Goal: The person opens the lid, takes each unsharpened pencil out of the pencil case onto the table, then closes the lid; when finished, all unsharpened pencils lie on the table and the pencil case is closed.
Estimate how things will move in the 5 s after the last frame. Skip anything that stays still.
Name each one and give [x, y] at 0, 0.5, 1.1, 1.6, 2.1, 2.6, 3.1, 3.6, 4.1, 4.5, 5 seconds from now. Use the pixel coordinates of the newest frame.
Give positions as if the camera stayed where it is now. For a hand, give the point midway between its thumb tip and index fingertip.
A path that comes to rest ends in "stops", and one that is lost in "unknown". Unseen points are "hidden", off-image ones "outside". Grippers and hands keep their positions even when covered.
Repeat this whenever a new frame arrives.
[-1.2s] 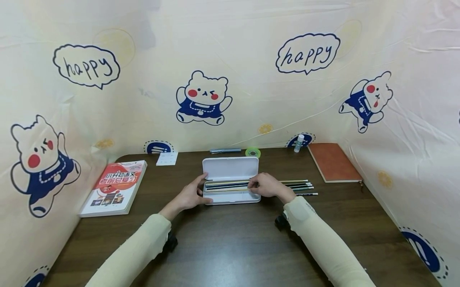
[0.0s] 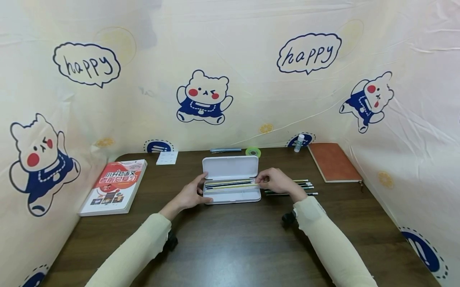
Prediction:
yellow pencil: [236, 187] [261, 185] [286, 193] [289, 195] stops
pink pencil: hidden hidden hidden hidden hidden hidden hidden hidden [228, 190] [231, 188] [250, 185]
right hand: [250, 185] [275, 184] [300, 193] [301, 195] [296, 190] [274, 184] [250, 186] [243, 191] [243, 190] [245, 188] [262, 184]

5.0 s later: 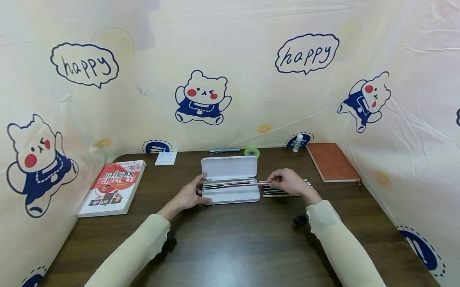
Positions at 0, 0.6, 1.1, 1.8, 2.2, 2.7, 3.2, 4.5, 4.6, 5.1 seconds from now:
pink pencil: [249, 185] [276, 188] [286, 197] stops
right hand: [261, 184] [289, 190] [299, 197] [298, 195] [284, 186] [260, 183] [245, 184] [241, 191] stops

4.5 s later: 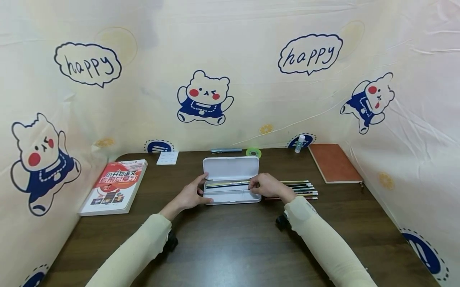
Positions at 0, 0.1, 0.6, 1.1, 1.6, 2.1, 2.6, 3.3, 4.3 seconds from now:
black pencil: [229, 187] [229, 187] [232, 189] [249, 186] [275, 188] [290, 199] stops
right hand: [243, 191] [243, 191] [245, 188] [262, 184] [289, 189] [304, 198] [304, 198] [287, 186] [248, 182]

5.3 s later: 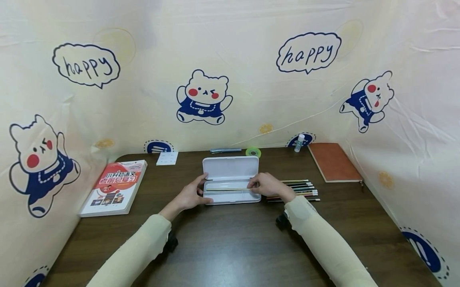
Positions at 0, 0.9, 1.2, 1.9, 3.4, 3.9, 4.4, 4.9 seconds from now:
yellow pencil: [229, 190] [238, 188] [250, 186] [281, 193] [292, 203] stops
right hand: [242, 191] [251, 186] [264, 185] [296, 193] [291, 190] [270, 184] [248, 186] [243, 191]

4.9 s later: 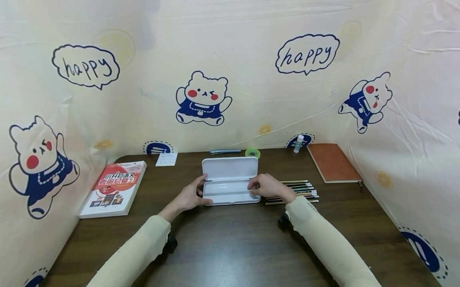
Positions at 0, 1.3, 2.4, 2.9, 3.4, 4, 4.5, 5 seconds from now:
dark blue pencil: hidden [239, 187] [287, 200] [291, 205] stops
right hand: [243, 191] [252, 185] [300, 198] [304, 204] [303, 203] [279, 179] [261, 173] [250, 169]

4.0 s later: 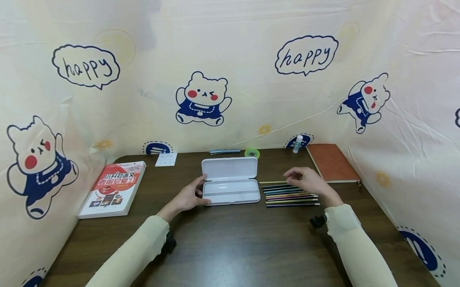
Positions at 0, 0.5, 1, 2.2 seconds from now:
right hand: [279, 179] [260, 173] [250, 169] [251, 178]

